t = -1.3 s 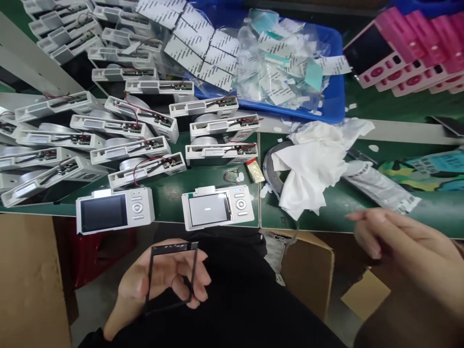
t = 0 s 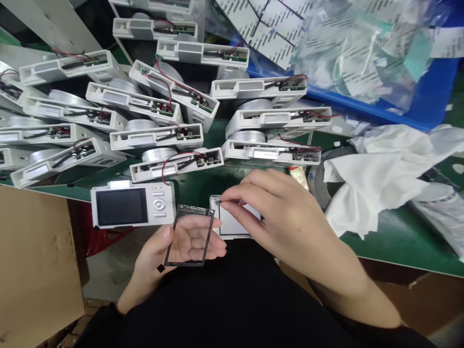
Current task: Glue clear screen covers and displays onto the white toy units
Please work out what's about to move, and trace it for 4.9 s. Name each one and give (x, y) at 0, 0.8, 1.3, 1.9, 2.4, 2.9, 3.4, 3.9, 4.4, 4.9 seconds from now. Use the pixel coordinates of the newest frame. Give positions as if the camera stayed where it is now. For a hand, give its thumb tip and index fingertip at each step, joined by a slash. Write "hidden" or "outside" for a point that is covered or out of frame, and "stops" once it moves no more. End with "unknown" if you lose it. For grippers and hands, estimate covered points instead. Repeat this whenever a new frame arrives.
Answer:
clear screen cover with black border: (189, 237) (190, 240) (199, 246) (204, 247) (202, 243) (190, 228) (198, 216) (193, 218) (198, 210) (206, 215)
white toy camera with lit display: (243, 217) (243, 217) (243, 217) (243, 217) (241, 222) (255, 221) (251, 221) (262, 215) (254, 218) (253, 217)
left hand: (173, 222)/(217, 224) (169, 229)/(221, 225) (175, 235)/(227, 226) (178, 236)/(227, 226) (184, 236)/(223, 221) (182, 268)/(201, 190) (171, 247)/(200, 172) (165, 261)/(188, 174) (160, 251)/(201, 167) (184, 261)/(200, 173)
right hand: (226, 197)/(225, 200) (236, 199)/(230, 210) (242, 201)/(233, 213) (242, 204)/(235, 217) (240, 203)/(234, 214) (243, 203)/(241, 208) (243, 202)/(239, 211) (258, 202)/(256, 209) (244, 199)/(241, 206) (250, 205)/(244, 210)

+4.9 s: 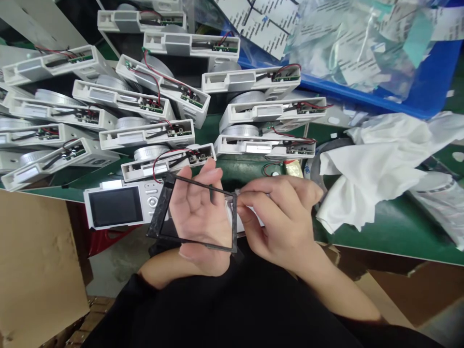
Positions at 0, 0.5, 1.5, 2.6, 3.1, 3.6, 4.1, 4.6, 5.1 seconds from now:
clear screen cover with black border: (194, 213) (188, 225) (213, 212) (218, 197) (219, 201) (196, 221) (197, 247) (203, 281) (212, 310)
white toy camera with lit display: (248, 213) (251, 215) (249, 213) (267, 206) stops
clear protective film with green tab: hidden hidden hidden hidden (339, 219) (372, 228) (371, 203) (359, 174) (364, 187)
left hand: (171, 260)/(188, 170) (175, 264)/(188, 174) (206, 238)/(201, 170) (169, 226)/(217, 154) (166, 225)/(219, 152) (136, 246)/(198, 172) (138, 268)/(209, 201) (162, 275)/(234, 238) (170, 323)/(263, 271)
right hand: (244, 200)/(238, 206) (242, 202)/(234, 205) (249, 212)/(240, 213) unknown

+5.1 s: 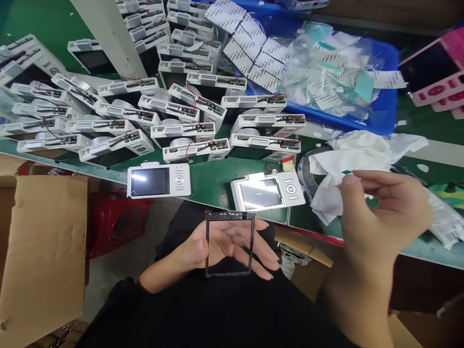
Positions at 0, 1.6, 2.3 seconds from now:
clear screen cover with black border: (230, 244) (205, 243) (212, 217)
left hand: (202, 239)/(268, 225) (209, 252)/(218, 214) (203, 207)/(225, 212)
right hand: (340, 179)/(346, 176) (342, 205)/(344, 206) (226, 237)/(207, 252)

